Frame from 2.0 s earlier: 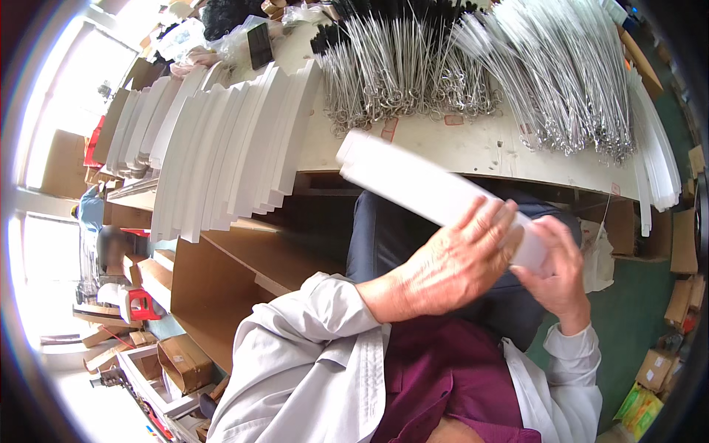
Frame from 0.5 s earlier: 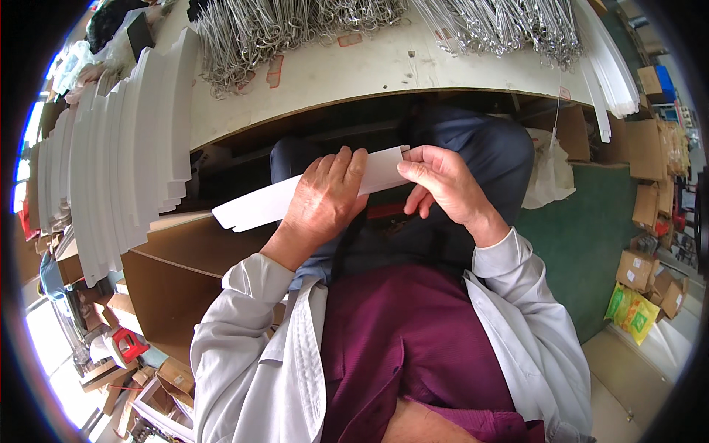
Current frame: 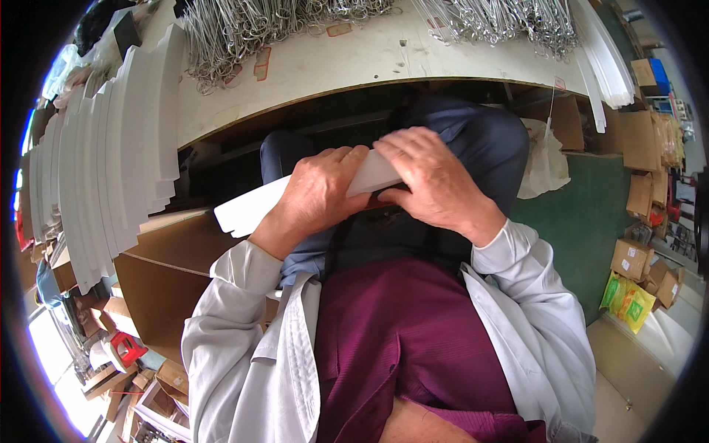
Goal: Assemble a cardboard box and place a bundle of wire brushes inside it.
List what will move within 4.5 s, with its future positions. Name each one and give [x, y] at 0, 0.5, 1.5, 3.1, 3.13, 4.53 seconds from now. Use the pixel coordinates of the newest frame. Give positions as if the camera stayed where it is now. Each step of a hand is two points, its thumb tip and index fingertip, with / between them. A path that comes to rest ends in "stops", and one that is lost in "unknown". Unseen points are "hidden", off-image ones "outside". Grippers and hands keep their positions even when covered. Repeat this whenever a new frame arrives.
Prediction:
long white cardboard box: [310, 190] [322, 181] [306, 75] [319, 148] [322, 149] [357, 187]
left hand: [358, 190]/[364, 147] [344, 194]/[344, 154] [320, 87]/[307, 57] [345, 157]/[318, 126] [348, 161]/[320, 128] [373, 195]/[358, 160]
right hand: [387, 191]/[381, 146] [397, 188]/[392, 146] [369, 80]/[358, 45] [389, 121]/[398, 76] [390, 125]/[400, 82] [365, 176]/[366, 158]

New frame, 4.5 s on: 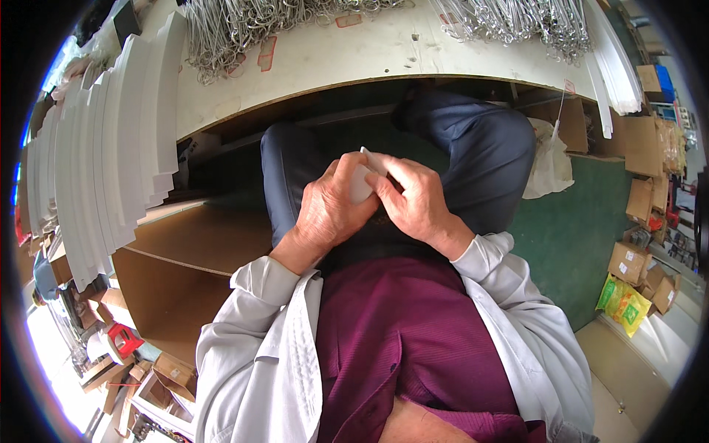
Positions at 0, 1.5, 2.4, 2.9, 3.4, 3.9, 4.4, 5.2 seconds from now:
long white cardboard box: [361, 184] [359, 190] [326, 184] [292, 92] [294, 66] [279, 80] [295, 67] [295, 67]
left hand: [377, 192]/[362, 157] [374, 197]/[352, 163] [347, 197]/[330, 158] [287, 124]/[270, 77] [300, 92]/[289, 60] [307, 90]/[292, 64] [313, 6]/[327, 21] [317, 32]/[342, 37]
right hand: [370, 173]/[371, 155] [365, 181]/[365, 168] [394, 139]/[393, 116] [423, 75]/[435, 48] [383, 28]/[384, 14] [315, 22]/[320, 18] [327, 16]/[340, 23] outside

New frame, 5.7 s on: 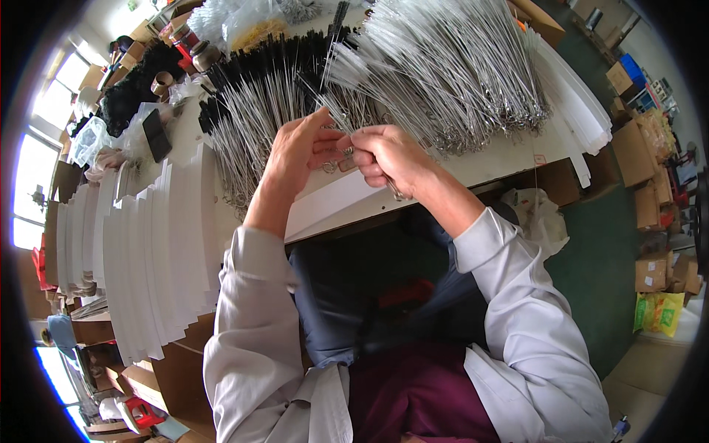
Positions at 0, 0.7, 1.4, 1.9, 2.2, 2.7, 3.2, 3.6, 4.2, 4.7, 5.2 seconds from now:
bunch of black-bristled wire brushes: [346, 127] [483, 141] [485, 158] [407, 102] [406, 94] [413, 94] [356, 144] [354, 204] [377, 222] [374, 228] [423, 198]
bunch of white-bristled wire brushes: hidden hidden [392, 102] [389, 67] [327, 25] [299, 34] [389, 255] [376, 243] [370, 234] [370, 232] [421, 201]
left hand: [319, 107]/[333, 122] [405, 151]/[401, 142] [417, 155]/[421, 154] [363, 35]/[370, 23] outside unknown
right hand: [353, 139]/[342, 150] [491, 181]/[473, 190] [490, 191]/[474, 201] [412, 110]/[399, 120] [408, 105]/[398, 118] [421, 108]/[407, 121] [385, 167]/[371, 198] [387, 234]/[376, 254] [407, 249]/[397, 257] [403, 258]/[400, 258] [448, 232]/[439, 244]

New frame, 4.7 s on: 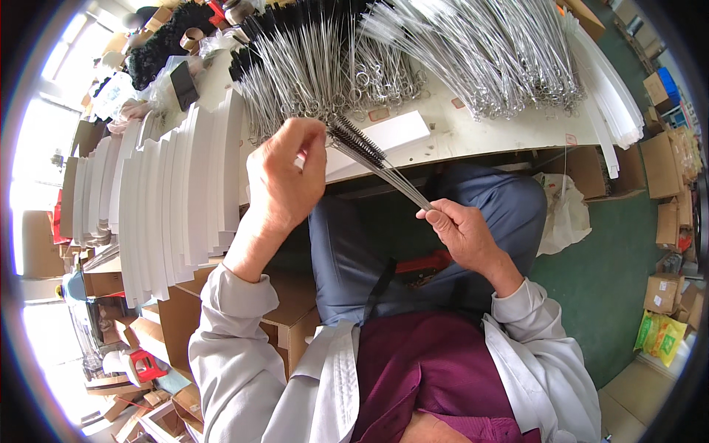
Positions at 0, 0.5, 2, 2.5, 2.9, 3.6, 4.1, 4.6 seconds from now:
long white cardboard box: [343, 153] [340, 156] [264, 152] [260, 159] [268, 165] [287, 188] [313, 202] [337, 216]
bunch of black-bristled wire brushes: [401, 181] [453, 157] [402, 222] [400, 214] [398, 212] [391, 223] [416, 217] hidden
bunch of white-bristled wire brushes: [397, 185] [451, 161] [408, 228] [408, 220] [407, 217] [403, 229] [418, 221] hidden
left hand: [316, 138]/[320, 130] [342, 179]/[329, 136] [253, 128]/[275, 119] [250, 139]/[274, 131] [261, 142]/[285, 139] [269, 169]/[296, 162] [310, 186]/[343, 179] [383, 254]/[386, 246]
right hand: [427, 214]/[424, 215] [475, 195]/[464, 207] [444, 248]/[447, 255] [444, 237]/[451, 239] [442, 231]/[450, 229] [443, 235]/[447, 239] [428, 184]/[421, 194] [430, 189]/[430, 209]

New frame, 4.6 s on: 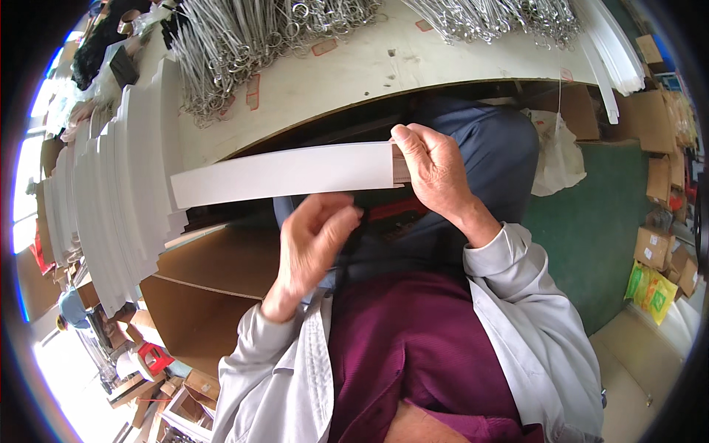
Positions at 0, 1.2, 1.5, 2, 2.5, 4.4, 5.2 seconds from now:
long white cardboard box: [288, 172] [363, 209] [352, 199] [358, 204] [360, 210] [366, 209] [363, 217]
left hand: [343, 211]/[347, 200] [372, 220]/[358, 177] [367, 211]/[344, 168] [372, 217]/[348, 173] [379, 222]/[357, 177] [382, 215]/[358, 176] [381, 224]/[355, 186]
right hand: [394, 128]/[397, 152] [370, 183]/[371, 141] [364, 196]/[371, 149] [365, 214]/[360, 180] [378, 200]/[368, 186] [370, 195]/[375, 191] [375, 201]/[377, 201]

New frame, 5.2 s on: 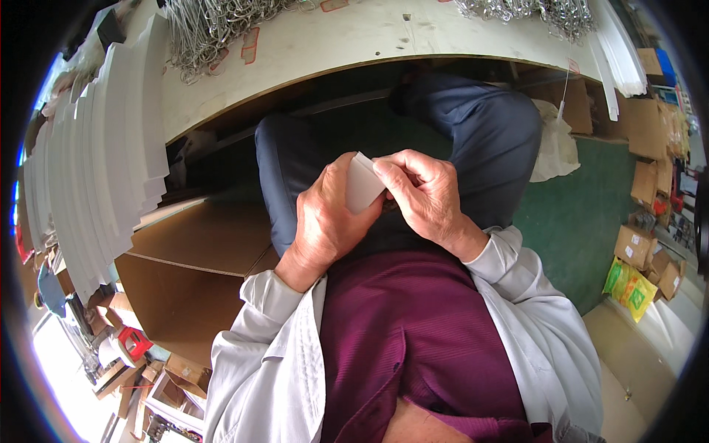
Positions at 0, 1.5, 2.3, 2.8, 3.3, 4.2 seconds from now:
long white cardboard box: [362, 186] [302, 179] [54, 172] stops
flat white cardboard box: [604, 71] [604, 71] [604, 71] [604, 71] [604, 71] [590, 52]
left hand: [378, 195]/[354, 153] [308, 207]/[293, 187] [58, 192]/[50, 189] [89, 187]/[72, 184] [89, 190]/[73, 185] [251, 104]/[243, 87]
right hand: [376, 169]/[377, 169] [384, 110]/[377, 92] [384, 110]/[377, 110] [381, 118]/[376, 117] [381, 124]/[378, 119] [589, 91]/[607, 90]

